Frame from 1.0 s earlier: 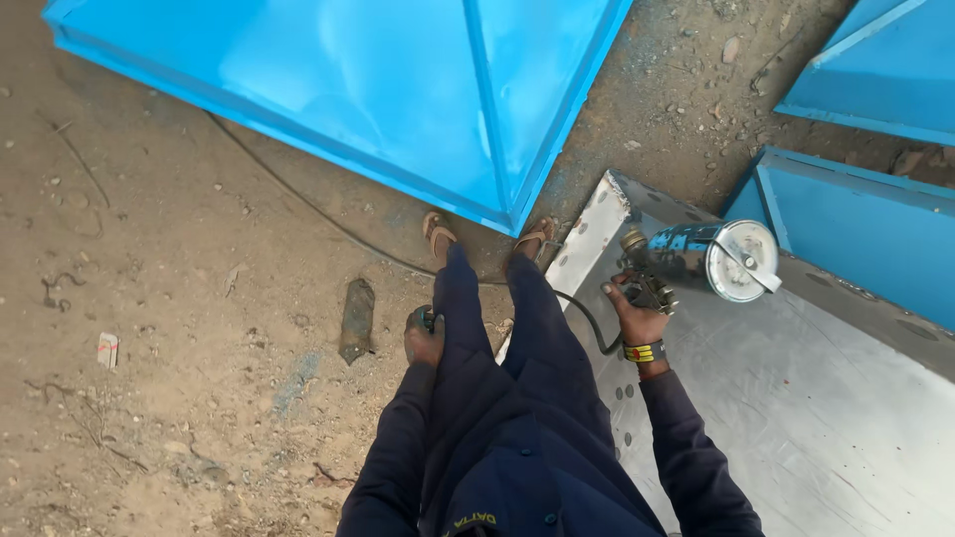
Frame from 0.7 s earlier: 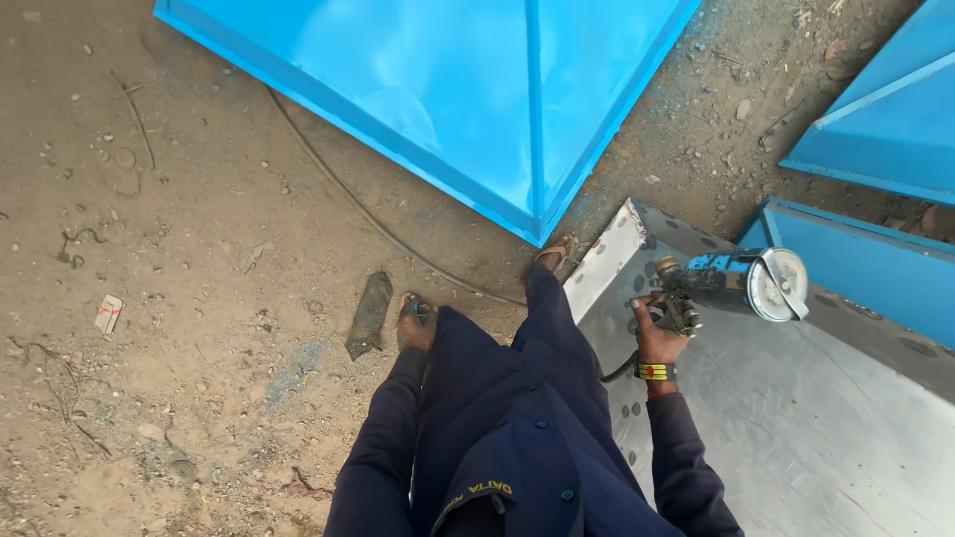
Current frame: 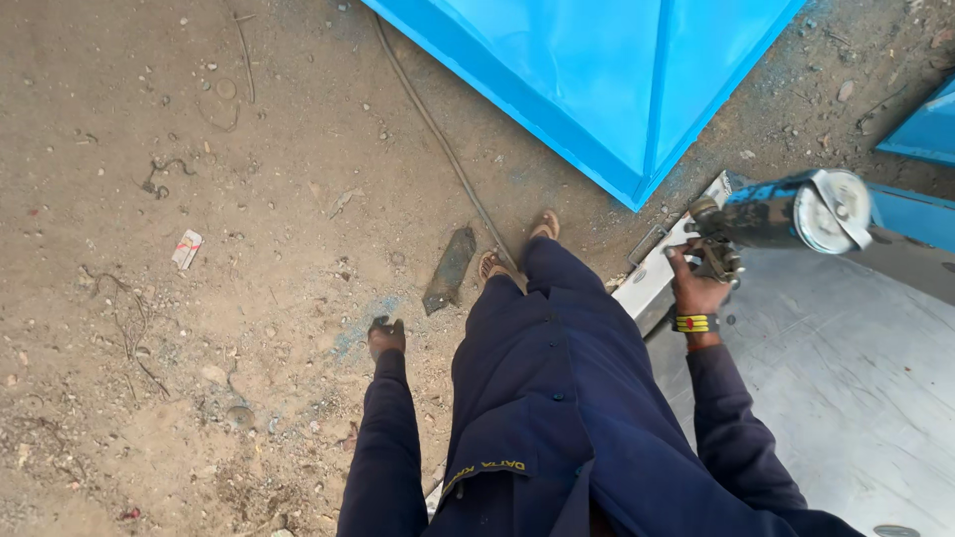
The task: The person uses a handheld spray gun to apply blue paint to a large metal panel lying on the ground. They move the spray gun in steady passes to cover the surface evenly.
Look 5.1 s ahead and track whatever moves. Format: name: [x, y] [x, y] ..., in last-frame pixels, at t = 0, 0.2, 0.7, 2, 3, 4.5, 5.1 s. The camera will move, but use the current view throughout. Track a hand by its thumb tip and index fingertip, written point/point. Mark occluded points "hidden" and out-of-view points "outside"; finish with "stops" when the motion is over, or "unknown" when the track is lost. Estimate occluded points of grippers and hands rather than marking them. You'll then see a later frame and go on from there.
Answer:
paint spray gun with metal cup: [764, 219] [681, 207] [452, 159] [321, 72] [291, 67] outside outside
long grey air hose: [475, 201] [453, 179] [381, 75] [483, 263] [474, 264] [471, 208] [483, 148]
left hand: [404, 312]/[388, 308] [432, 282]/[420, 271] [495, 186]/[476, 164] [374, 106]/[365, 108] [338, 93]/[332, 85] outside outside
right hand: [671, 251]/[692, 244] [610, 242]/[625, 233] [457, 197]/[468, 168] [416, 245]/[425, 247] [428, 251]/[436, 256] [430, 176]/[435, 178] [457, 102]/[460, 110]

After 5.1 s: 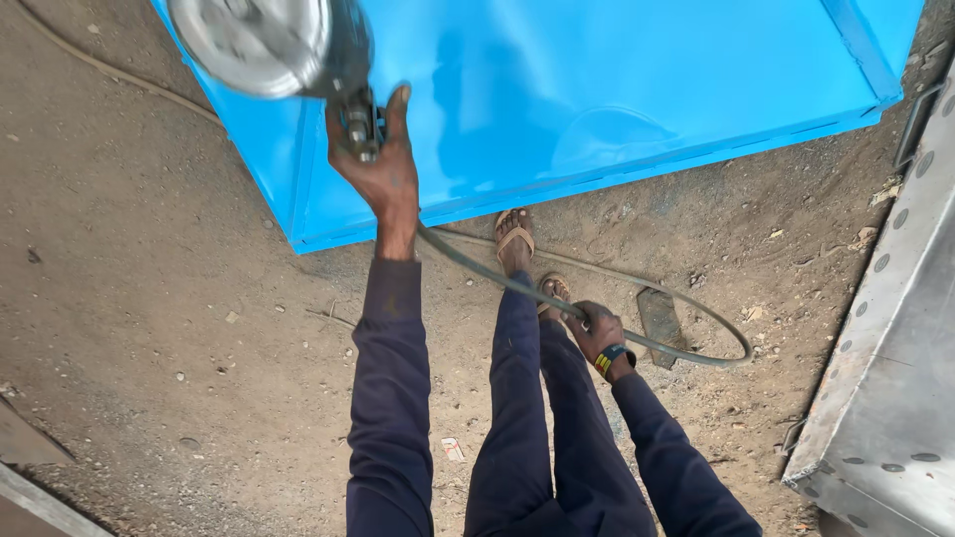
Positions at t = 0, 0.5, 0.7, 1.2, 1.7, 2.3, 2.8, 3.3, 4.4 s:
paint spray gun with metal cup: [313, 52] [293, 164] outside [211, 36] outside [232, 236] [74, 287] [30, 433] [530, 265]
long grey air hose: [634, 337] [621, 364] [608, 346] [589, 332] [600, 298] [602, 347] [590, 357] [588, 397] [498, 447]
left hand: [402, 98]/[362, 87] [382, 185]/[359, 180] [365, 42]/[347, 57] [323, 94]/[290, 95] outside [309, 250]/[288, 247] [294, 289]/[271, 296] [356, 363]/[324, 371] [553, 308]/[541, 300]
right hand: [565, 317]/[574, 311] [554, 355]/[565, 347] [538, 320]/[547, 313] [515, 322]/[524, 317] [530, 264]/[536, 258] [530, 354]/[539, 349] [603, 378]/[614, 354] [601, 413]/[611, 410] [508, 480]/[499, 490]

